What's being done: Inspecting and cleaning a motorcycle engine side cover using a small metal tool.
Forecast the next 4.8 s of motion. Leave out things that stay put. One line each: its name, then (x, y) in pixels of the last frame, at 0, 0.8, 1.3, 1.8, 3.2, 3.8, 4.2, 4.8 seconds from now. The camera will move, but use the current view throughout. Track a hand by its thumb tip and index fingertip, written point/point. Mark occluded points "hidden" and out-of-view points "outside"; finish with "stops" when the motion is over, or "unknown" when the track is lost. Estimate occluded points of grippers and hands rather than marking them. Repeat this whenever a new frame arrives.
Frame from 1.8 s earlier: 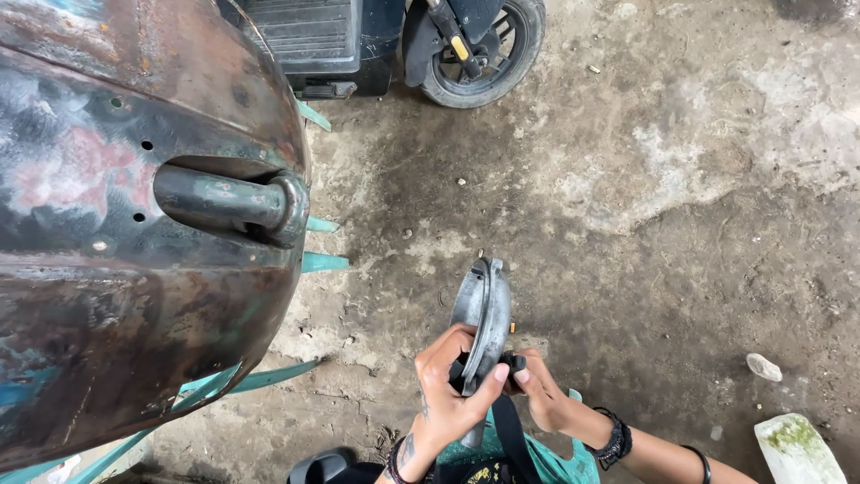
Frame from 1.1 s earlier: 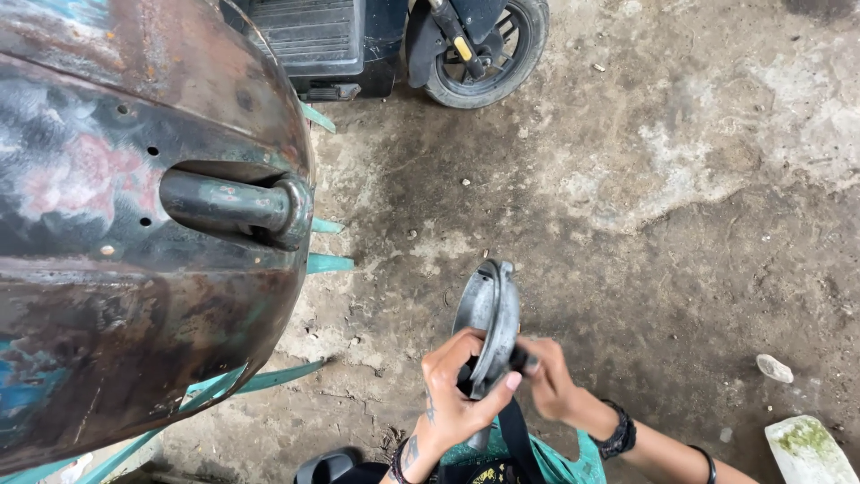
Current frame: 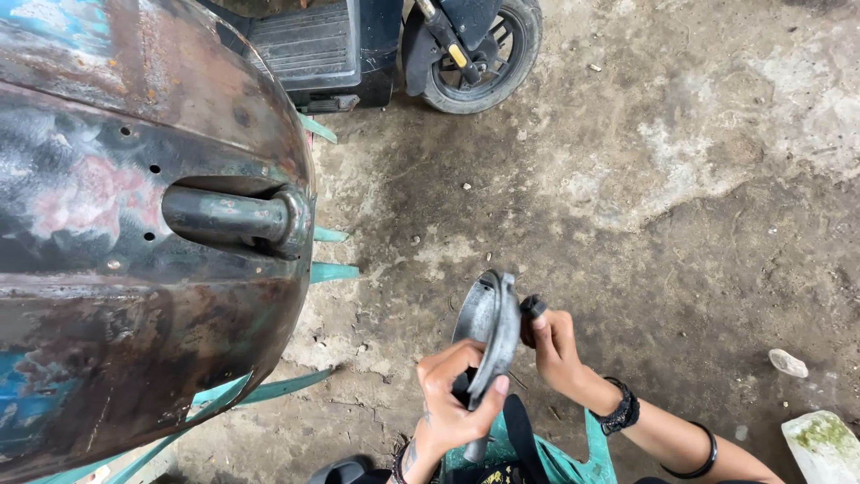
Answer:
round gray metal engine cover: (489, 333) (481, 334) (481, 335) (489, 339) (517, 348) (510, 347) (499, 342) (486, 327)
small black wire brush: (531, 316) (501, 389) (507, 381) (513, 362) (558, 291) (544, 304) (528, 340) (523, 339)
left hand: (505, 375)/(481, 391) (487, 376)/(461, 395) (479, 374)/(461, 393) (489, 400)/(473, 408) (523, 403)/(501, 411) (523, 395)/(499, 407) (511, 398)/(498, 399) (510, 371)/(489, 378)
right hand: (539, 320)/(543, 344) (505, 394)/(508, 401) (512, 387)/(503, 409) (515, 360)/(513, 399) (570, 283)/(559, 291) (551, 287)/(538, 300) (529, 324)/(498, 323) (528, 321)/(520, 350)

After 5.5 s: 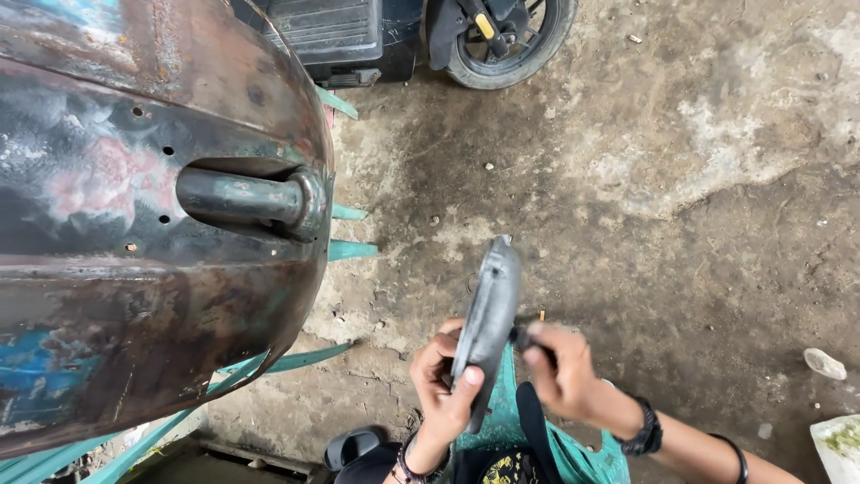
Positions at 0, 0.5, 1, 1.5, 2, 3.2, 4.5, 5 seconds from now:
round gray metal engine cover: (488, 315) (474, 323) (519, 349) (503, 373) (515, 316) (536, 324) (509, 310) (517, 312)
small black wire brush: (527, 339) (498, 379) (557, 308) (559, 332) (571, 278) (584, 316) (554, 326) (553, 324)
left hand: (476, 374)/(469, 368) (492, 383)/(462, 385) (516, 436)/(491, 424) (469, 450)/(452, 430) (496, 359)/(480, 326) (551, 381)/(544, 337) (530, 350)/(524, 323) (537, 355)/(522, 317)
right hand: (528, 351)/(528, 366) (514, 383)/(502, 375) (556, 325)/(562, 299) (555, 343)/(536, 320) (577, 275)/(567, 279) (587, 278)/(576, 291) (554, 294)/(552, 308) (561, 287)/(557, 303)

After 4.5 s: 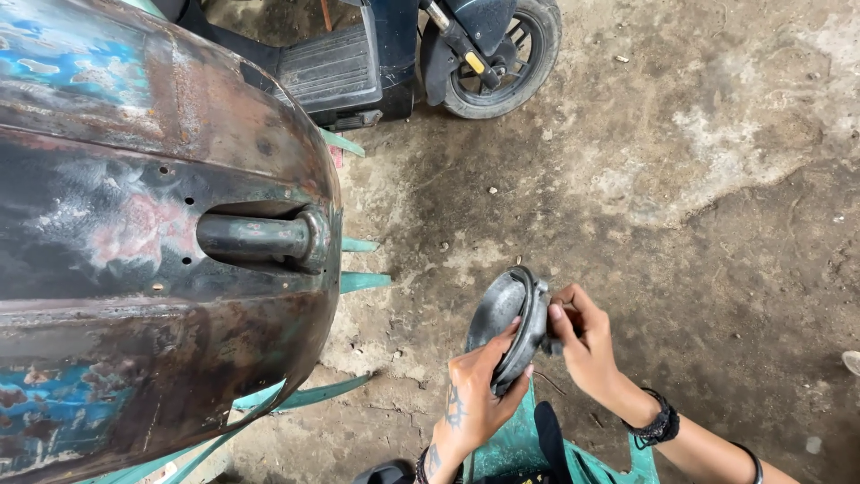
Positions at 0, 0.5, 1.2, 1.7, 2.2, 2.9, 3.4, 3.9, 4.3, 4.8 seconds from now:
round gray metal engine cover: (508, 325) (514, 326) (523, 331) (526, 331) (526, 336) (531, 338) (468, 320) (481, 317) (476, 317) (483, 319)
small black wire brush: (555, 339) (555, 337) hidden hidden hidden hidden (530, 343) (512, 379) (547, 330) (554, 334)
left hand: (531, 363)/(522, 337) (537, 367)/(520, 331) (544, 388)/(529, 366) (547, 393)/(538, 372) (547, 395)/(538, 370) (548, 399)/(526, 381) (453, 367)/(410, 335) (461, 353)/(428, 322) (449, 353)/(426, 329) (464, 359)/(438, 318)
right hand: (553, 308)/(552, 322) (558, 300)/(557, 316) (545, 309)/(535, 291) (544, 318)/(536, 300) (535, 337)/(548, 349) (546, 317)/(543, 290) (529, 315)/(523, 331) (512, 354)/(511, 364) (541, 305)/(532, 310) (542, 308)/(518, 306)

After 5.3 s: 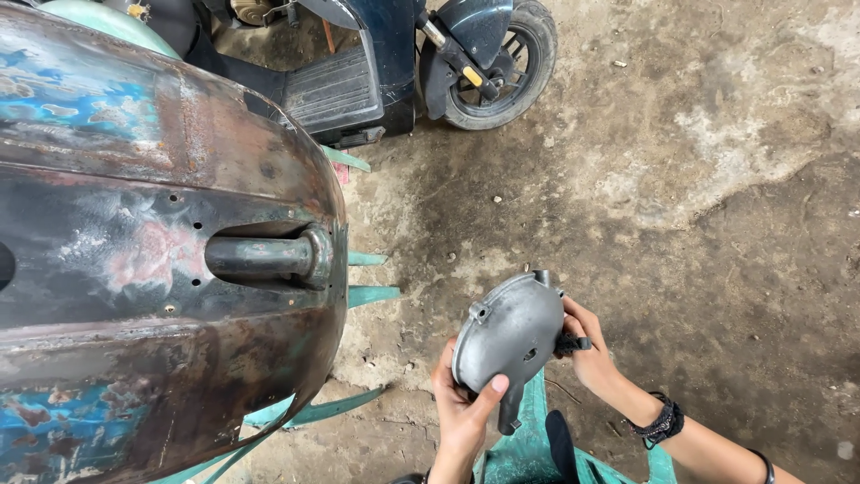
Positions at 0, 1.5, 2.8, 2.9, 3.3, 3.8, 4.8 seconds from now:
round gray metal engine cover: (509, 336) (512, 347) (445, 386) (412, 410) outside outside outside
small black wire brush: (572, 344) (548, 358) (542, 342) (537, 335) (482, 412) outside outside
left hand: (502, 376)/(484, 344) (533, 377)/(507, 379) (465, 428)/(436, 394) (438, 447)/(403, 420) outside outside outside
right hand: (565, 310)/(537, 316) (556, 319)/(556, 303) (537, 316)/(528, 304) (539, 305)/(523, 295) (479, 415)/(464, 379) outside outside

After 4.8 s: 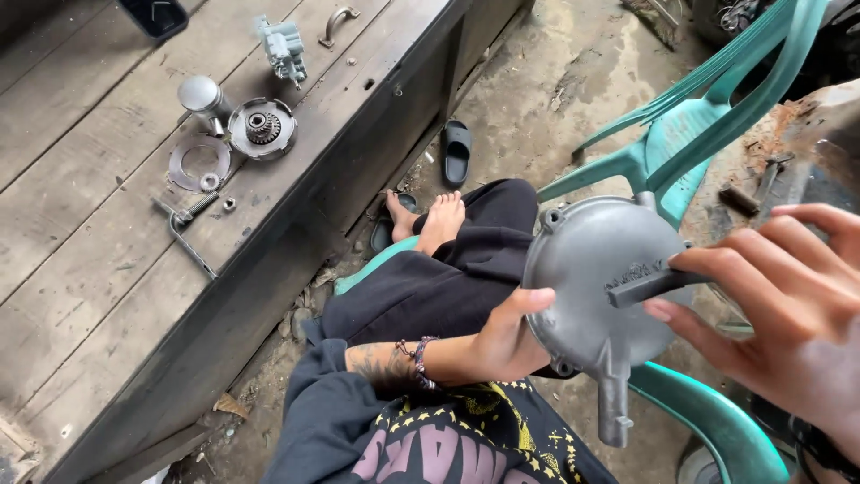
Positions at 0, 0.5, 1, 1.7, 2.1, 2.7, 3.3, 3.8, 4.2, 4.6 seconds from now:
round gray metal engine cover: (606, 286) (599, 289) (595, 291) (589, 301) (585, 306) (588, 304) (604, 315) (597, 309) (606, 320) (608, 322)
small black wire brush: (652, 284) (670, 296) (706, 274) (674, 293) (625, 358) (636, 292) (644, 309) (598, 350) (632, 315) (630, 331)
left hand: (553, 290)/(614, 290) (570, 336)/(587, 277) (565, 329)/(584, 278) (570, 357)/(579, 282) (563, 365)/(580, 316) (574, 369)/(578, 285) (593, 372)/(599, 295) (586, 372)/(586, 344) (592, 379)/(602, 301) (592, 381)/(604, 304)
right hand: (644, 304)/(689, 273) (652, 318)/(705, 283) (688, 288)/(762, 277) (655, 314)/(699, 295) (623, 378)/(672, 372) (631, 311)/(684, 320) (636, 335)/(685, 338) (602, 377)/(637, 363) (647, 339)/(672, 341) (643, 355)/(667, 354)

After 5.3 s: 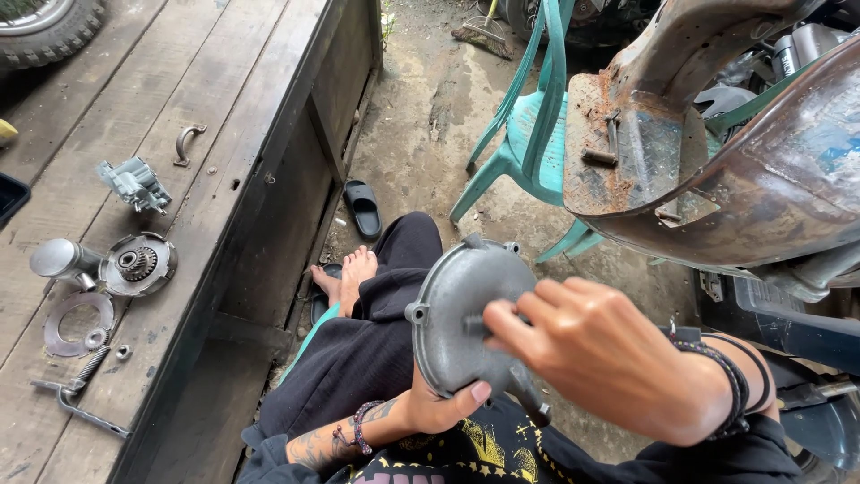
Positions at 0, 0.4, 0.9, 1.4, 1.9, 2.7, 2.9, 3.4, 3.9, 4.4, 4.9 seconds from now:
round gray metal engine cover: (474, 320) (484, 328) (479, 323) (477, 326) (478, 328) (479, 329) stops
small black wire brush: (478, 325) (481, 397) (490, 307) (484, 308) (488, 351) (483, 359) (504, 315) (484, 372) (488, 380) (497, 338) (498, 316)
left hand: (480, 385)/(475, 315) (487, 393)/(489, 358) (486, 388)/(473, 309) (486, 390)/(473, 313) (486, 393)/(477, 338) (488, 395)/(482, 342) (499, 402)/(491, 342) (493, 402)/(490, 370) (501, 402)/(501, 369) (495, 401)/(488, 338) (495, 398)/(487, 340)
right hand: (518, 327)/(512, 327) (511, 397)/(523, 393) (524, 312)/(530, 315) (514, 313)/(531, 319) (503, 367)/(526, 348) (498, 376)/(522, 356) (531, 327)/(559, 328) (501, 385)/(525, 369) (509, 400)/(532, 380) (513, 356)/(541, 346) (528, 321)/(549, 327)

